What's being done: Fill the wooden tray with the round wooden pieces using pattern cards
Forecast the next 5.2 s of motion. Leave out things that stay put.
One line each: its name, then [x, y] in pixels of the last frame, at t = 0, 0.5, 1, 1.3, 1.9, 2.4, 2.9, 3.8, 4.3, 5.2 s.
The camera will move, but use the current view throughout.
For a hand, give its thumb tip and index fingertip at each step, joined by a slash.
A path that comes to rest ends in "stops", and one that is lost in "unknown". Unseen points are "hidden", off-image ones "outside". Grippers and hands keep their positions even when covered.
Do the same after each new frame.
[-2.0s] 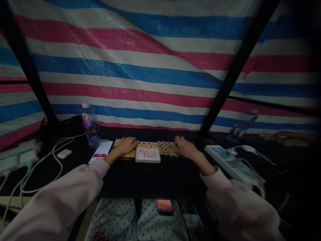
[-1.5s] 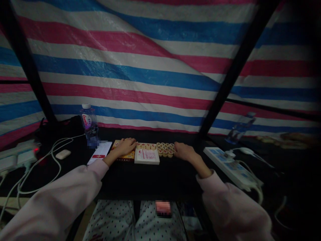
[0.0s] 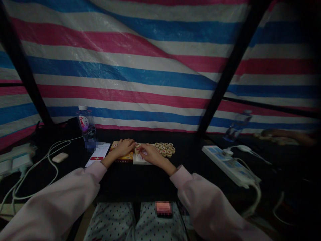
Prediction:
round wooden chess piece: hidden hidden hidden [167, 149] [158, 144] [172, 154] [172, 156] [169, 160] [169, 160] hidden
round wooden chess piece: hidden hidden hidden hidden hidden hidden hidden [174, 155] [173, 154] [150, 150]
right hand: [141, 153]/[139, 151] [142, 154]/[138, 154] [172, 151]/[168, 151] [167, 153]/[167, 151] [159, 147]/[160, 145] [172, 154]/[173, 152] [172, 156]/[173, 154] [174, 160]/[170, 154] [173, 157]/[173, 157] [151, 154]/[151, 152]

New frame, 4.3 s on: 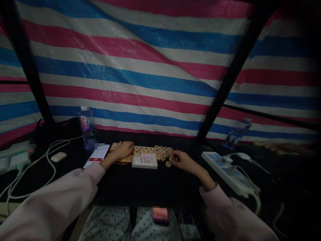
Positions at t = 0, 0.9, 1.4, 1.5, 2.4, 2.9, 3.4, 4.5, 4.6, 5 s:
round wooden chess piece: [168, 164] hidden hidden hidden [162, 157] [148, 154] stops
round wooden chess piece: [173, 158] [149, 153] [143, 152] stops
right hand: [172, 162]/[172, 161] [151, 157]/[150, 155] [144, 154]/[143, 152] [143, 155]/[142, 153] [163, 158]/[163, 156] [150, 155]/[151, 153] [149, 157]/[152, 157] [160, 156]/[159, 153] [159, 157]/[159, 153] [159, 158]/[158, 156]

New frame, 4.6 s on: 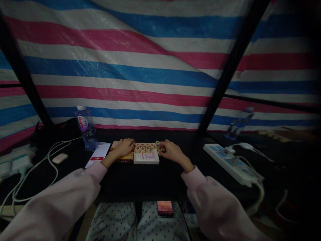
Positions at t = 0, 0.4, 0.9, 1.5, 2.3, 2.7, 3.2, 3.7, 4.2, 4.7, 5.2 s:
round wooden chess piece: [161, 150] [161, 150] [160, 151] [154, 150] stops
round wooden chess piece: hidden hidden hidden hidden hidden hidden [174, 148] [148, 149] [138, 151] stops
right hand: [161, 152]/[160, 149] [160, 154]/[159, 151] [160, 154]/[160, 152] [153, 151]/[154, 148] [161, 145]/[157, 143] [169, 148]/[170, 138] [172, 150]/[173, 146] [148, 149]/[150, 147] [145, 157]/[144, 155] [147, 151]/[144, 151] [171, 151]/[168, 147]

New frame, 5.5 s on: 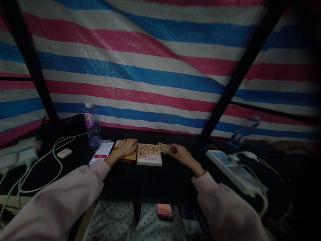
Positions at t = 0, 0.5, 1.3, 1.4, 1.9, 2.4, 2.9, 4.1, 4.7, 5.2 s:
round wooden chess piece: [170, 151] [171, 152] [147, 156] stops
round wooden chess piece: hidden hidden hidden hidden [167, 149] [166, 151] [166, 150] [153, 157] stops
right hand: [171, 153]/[170, 151] [172, 153]/[172, 151] [148, 159]/[149, 157] [149, 158]/[149, 157] [167, 152]/[165, 147] [165, 152]/[166, 151] [165, 150]/[167, 150] [155, 156]/[160, 156] [156, 155]/[156, 160] [155, 156]/[153, 160]

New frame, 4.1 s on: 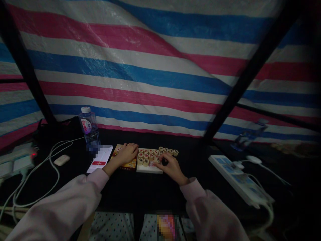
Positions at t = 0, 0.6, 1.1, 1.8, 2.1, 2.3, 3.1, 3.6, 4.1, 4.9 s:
round wooden chess piece: hidden hidden hidden hidden [165, 155] [163, 155] [160, 159] [157, 162] stops
right hand: [155, 162]/[160, 162] [156, 162]/[156, 167] [156, 163]/[153, 167] [175, 158]/[174, 149] [167, 156]/[162, 150] [164, 157]/[161, 154] [160, 160]/[162, 157] [157, 165]/[158, 160] [156, 164]/[158, 162] [175, 157]/[173, 149]

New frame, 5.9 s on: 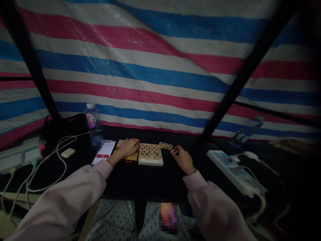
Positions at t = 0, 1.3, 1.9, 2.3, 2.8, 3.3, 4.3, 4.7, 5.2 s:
round wooden chess piece: [173, 152] [142, 158] stops
round wooden chess piece: [170, 147] hidden [171, 146] [155, 156] [148, 158] stops
round wooden chess piece: [166, 146] [166, 146] [166, 146] [166, 146] [166, 146] [166, 145] [164, 149] [154, 158] [154, 160]
right hand: [173, 151]/[175, 151] [159, 146]/[157, 144] [170, 149]/[170, 144] [155, 154]/[160, 152] [146, 156]/[150, 158] [165, 146]/[164, 143] [162, 151]/[165, 147] [153, 158]/[158, 159] [155, 157]/[155, 160]

